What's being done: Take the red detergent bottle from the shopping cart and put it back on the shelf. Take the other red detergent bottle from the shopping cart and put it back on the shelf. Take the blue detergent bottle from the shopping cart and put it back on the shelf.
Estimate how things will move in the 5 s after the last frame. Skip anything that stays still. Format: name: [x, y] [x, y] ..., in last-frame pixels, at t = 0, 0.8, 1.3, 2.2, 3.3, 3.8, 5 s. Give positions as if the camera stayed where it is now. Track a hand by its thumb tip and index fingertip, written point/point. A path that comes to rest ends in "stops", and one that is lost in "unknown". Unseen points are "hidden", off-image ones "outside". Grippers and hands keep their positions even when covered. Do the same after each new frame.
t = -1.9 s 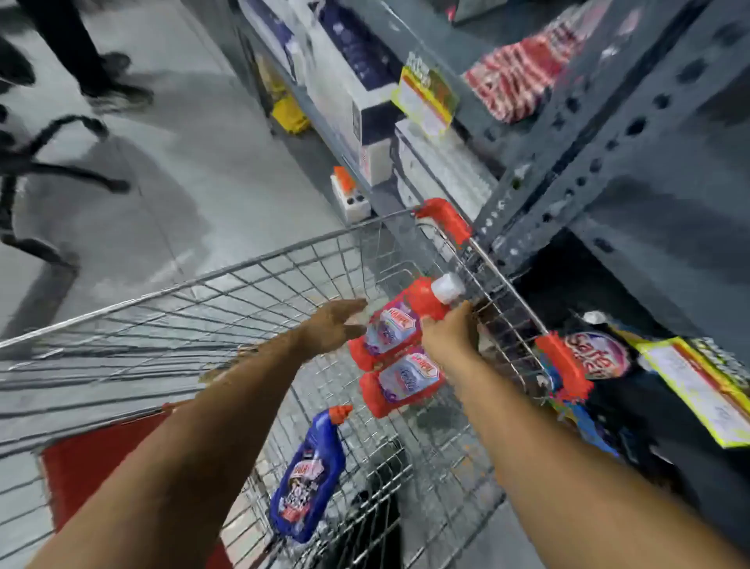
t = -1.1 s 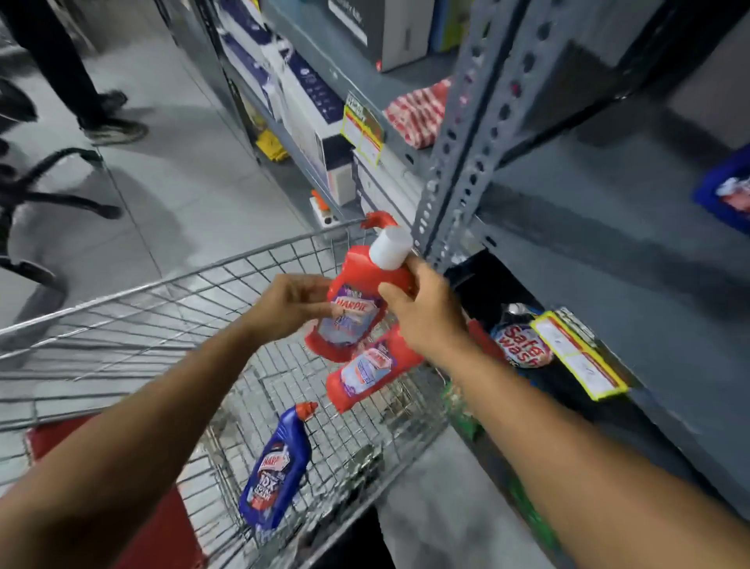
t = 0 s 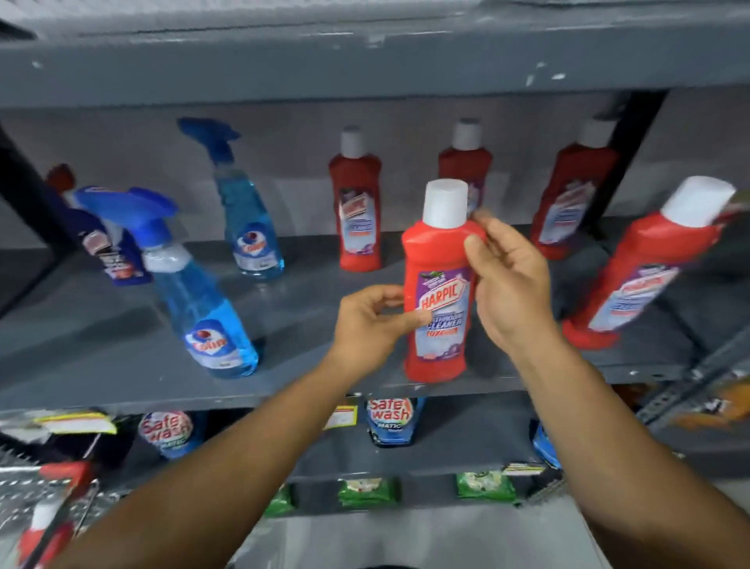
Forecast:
red detergent bottle with white cap: [441, 290] [497, 291] stops
red detergent bottle with white cap: [45, 539] [45, 539] [45, 539] outside [219, 349] [384, 289] hidden
left hand: [424, 322]/[417, 300] [455, 305]/[436, 270] outside outside [200, 393]/[204, 361] [370, 313]/[369, 297] outside
right hand: [465, 232]/[471, 214] [558, 245]/[590, 221] [66, 462]/[49, 456] [17, 562]/[49, 537] [162, 323]/[186, 265] [370, 257]/[384, 213] outside

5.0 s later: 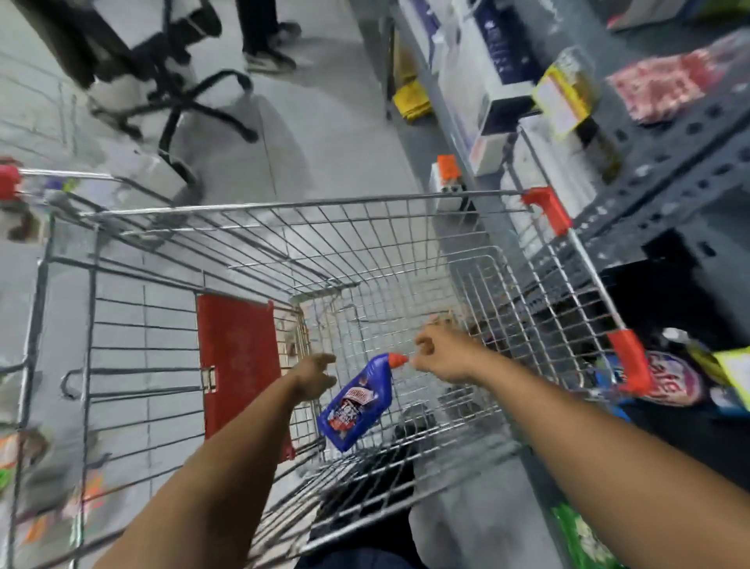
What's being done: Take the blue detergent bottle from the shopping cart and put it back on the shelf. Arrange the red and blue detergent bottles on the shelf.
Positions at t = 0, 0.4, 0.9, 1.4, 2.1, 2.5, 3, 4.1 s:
blue detergent bottle with orange cap: [357, 402] [361, 399] [364, 399] [604, 270] outside outside stops
left hand: [332, 383]/[330, 361] [346, 401]/[342, 396] [348, 402]/[351, 397] [559, 293]/[574, 276] outside outside outside unknown
right hand: [406, 360]/[412, 345] [382, 391]/[394, 387] [378, 390]/[386, 384] [644, 278]/[658, 221] outside outside unknown

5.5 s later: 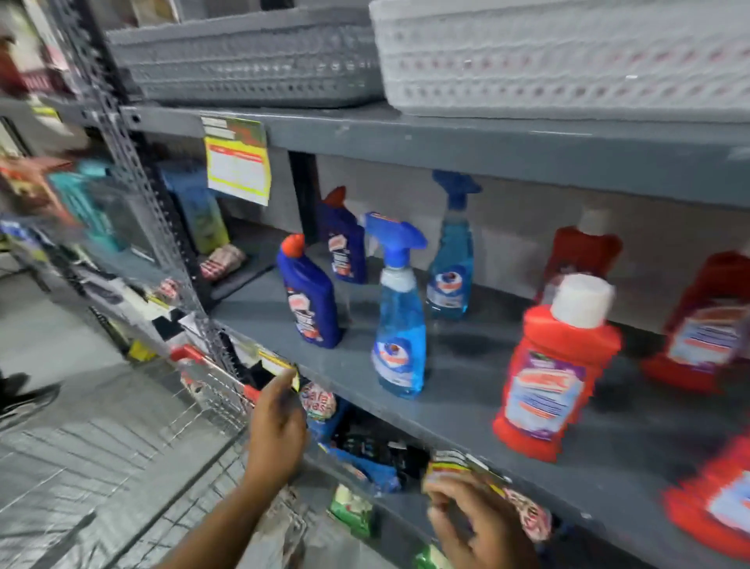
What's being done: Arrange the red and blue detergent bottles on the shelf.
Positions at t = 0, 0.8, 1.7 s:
blue detergent bottle with orange cap: [308, 296] [287, 291] [287, 290]
left hand: [298, 413]/[300, 374] [264, 332]/[274, 294] [351, 382]/[360, 331]
right hand: [430, 504]/[423, 478] [296, 332]/[311, 308] [393, 386]/[438, 357]

